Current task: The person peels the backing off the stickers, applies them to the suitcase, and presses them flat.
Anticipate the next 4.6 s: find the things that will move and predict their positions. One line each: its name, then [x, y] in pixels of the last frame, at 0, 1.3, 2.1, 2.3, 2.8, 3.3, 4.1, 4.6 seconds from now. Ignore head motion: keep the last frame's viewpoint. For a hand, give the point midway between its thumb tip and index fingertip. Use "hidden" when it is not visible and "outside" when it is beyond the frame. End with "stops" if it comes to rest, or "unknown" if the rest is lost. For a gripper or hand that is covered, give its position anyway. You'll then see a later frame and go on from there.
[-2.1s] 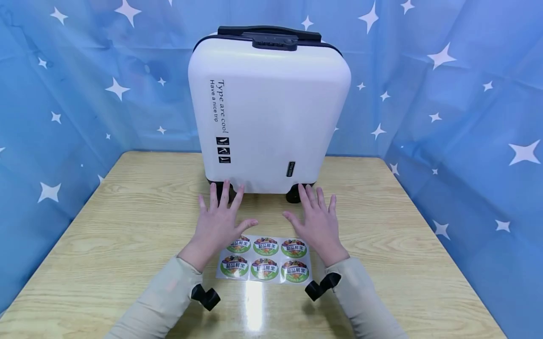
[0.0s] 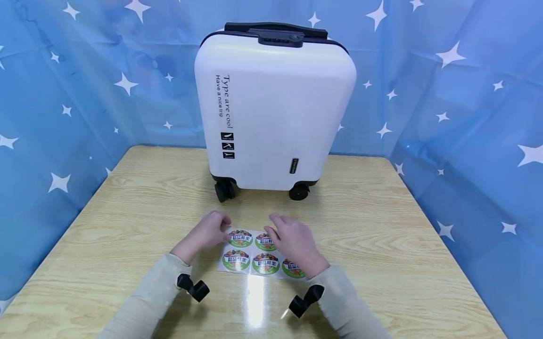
white sticker backing sheet: [266, 253] [268, 251] [276, 250] [277, 250] [279, 251] [279, 250] [283, 234] [285, 234]
oval fruit sticker: [240, 239] [242, 238] [252, 234] [254, 232] [258, 234] [261, 234] stops
oval fruit sticker: [266, 242] hidden hidden hidden hidden hidden [276, 224] [279, 222]
left hand: [237, 232] [238, 236] [248, 226] [250, 225] [254, 225] [257, 225] stops
right hand: [274, 223] [264, 233] [257, 235] [257, 235] [256, 232] [258, 232] [262, 232] [264, 231]

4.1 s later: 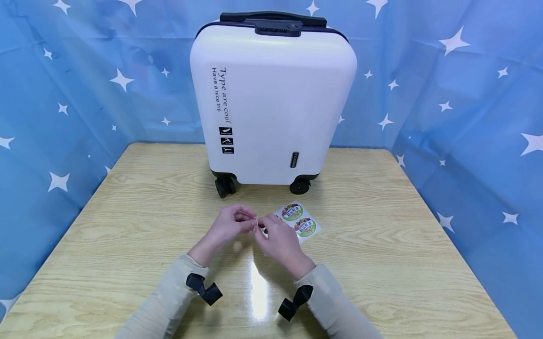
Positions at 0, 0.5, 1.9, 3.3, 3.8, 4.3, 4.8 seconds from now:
white sticker backing sheet: [284, 230] [287, 229] [290, 236] [275, 236] stops
oval fruit sticker: [263, 227] [263, 226] [263, 224] [272, 219] [275, 215] [271, 208] [266, 205]
oval fruit sticker: [277, 219] [280, 218] hidden [271, 230] stops
left hand: [262, 220] [262, 219] [255, 221] [241, 221] [240, 219] [254, 206] [260, 199]
right hand: [263, 228] [265, 226] [273, 224] [288, 221] [290, 218] [289, 213] [282, 213]

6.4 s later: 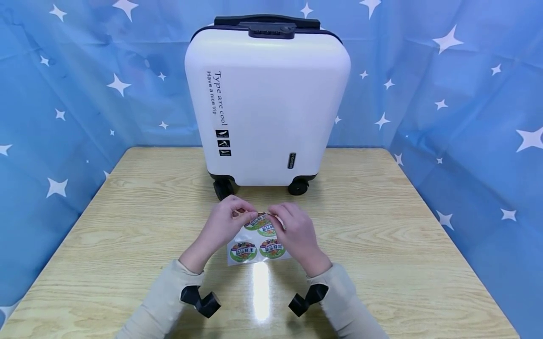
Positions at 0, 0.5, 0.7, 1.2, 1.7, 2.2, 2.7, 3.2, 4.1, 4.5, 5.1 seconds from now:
oval fruit sticker: [257, 220] [259, 215] [259, 212] [259, 200] [258, 187] [258, 168] [258, 151] [259, 129] [245, 94] [242, 87] [244, 86]
left hand: [263, 214] [259, 211] [256, 209] [251, 198] [251, 188] [250, 169] [250, 150] [250, 126] [238, 92] [234, 84] [236, 82]
right hand: [274, 215] [277, 217] [278, 213] [280, 201] [279, 188] [280, 169] [281, 152] [282, 130] [268, 93] [264, 85] [265, 83]

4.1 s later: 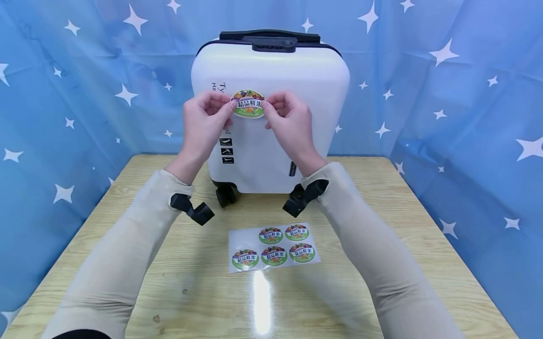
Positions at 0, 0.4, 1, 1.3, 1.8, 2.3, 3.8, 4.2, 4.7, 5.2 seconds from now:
left hand: [241, 101] [238, 94] [239, 92] [237, 94] [231, 101] [244, 94] [239, 110] [242, 118] [248, 125] [248, 135]
right hand: [271, 102] [266, 94] [267, 93] [269, 96] [271, 102] [263, 97] [267, 111] [271, 119] [278, 123] [276, 136]

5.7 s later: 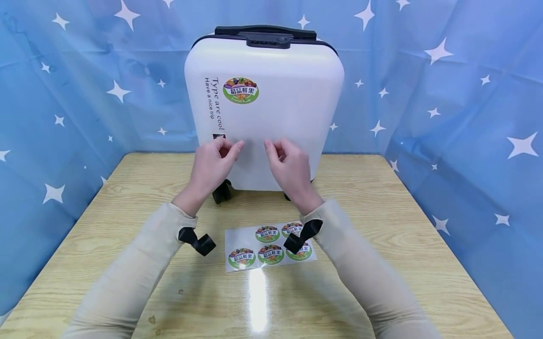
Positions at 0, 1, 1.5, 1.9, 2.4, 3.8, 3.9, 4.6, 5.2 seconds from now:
left hand: [247, 149] [250, 172] [250, 181] [253, 190] [256, 201] [261, 234] stops
right hand: [273, 149] [275, 169] [278, 181] [279, 190] [278, 200] [275, 231] stops

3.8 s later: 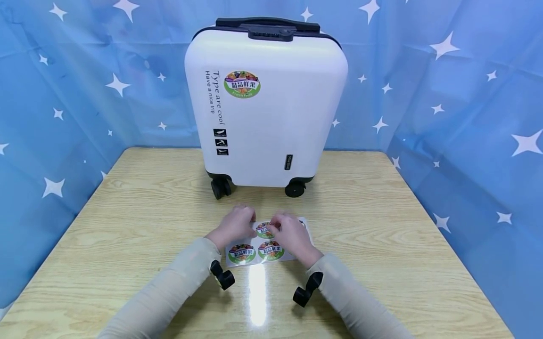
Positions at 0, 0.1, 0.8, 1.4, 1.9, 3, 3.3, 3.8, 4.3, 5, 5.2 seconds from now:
oval fruit sticker: [266, 231] [266, 230] [266, 230] [267, 229] [270, 226] [279, 229] [281, 230] [281, 229] [278, 224] [283, 224] [284, 222]
left hand: [262, 230] [261, 230] [261, 232] [262, 229] [268, 222] [278, 221] [281, 222] [279, 223] [271, 222] [261, 221] [260, 222]
right hand: [275, 228] [275, 228] [275, 229] [274, 228] [274, 226] [279, 228] [281, 229] [284, 230] [290, 228] [298, 224] [301, 224]

